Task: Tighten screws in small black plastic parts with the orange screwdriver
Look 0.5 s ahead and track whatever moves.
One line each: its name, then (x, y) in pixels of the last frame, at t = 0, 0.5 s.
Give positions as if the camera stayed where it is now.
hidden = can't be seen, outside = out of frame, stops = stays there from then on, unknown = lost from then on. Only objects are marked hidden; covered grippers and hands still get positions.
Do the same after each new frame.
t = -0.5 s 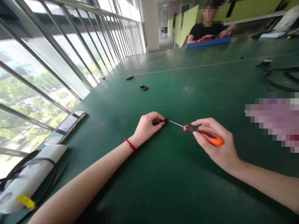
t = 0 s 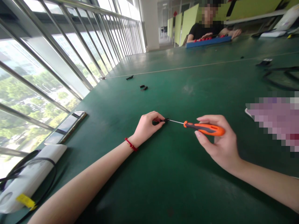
orange and black screwdriver: (199, 127) (198, 134)

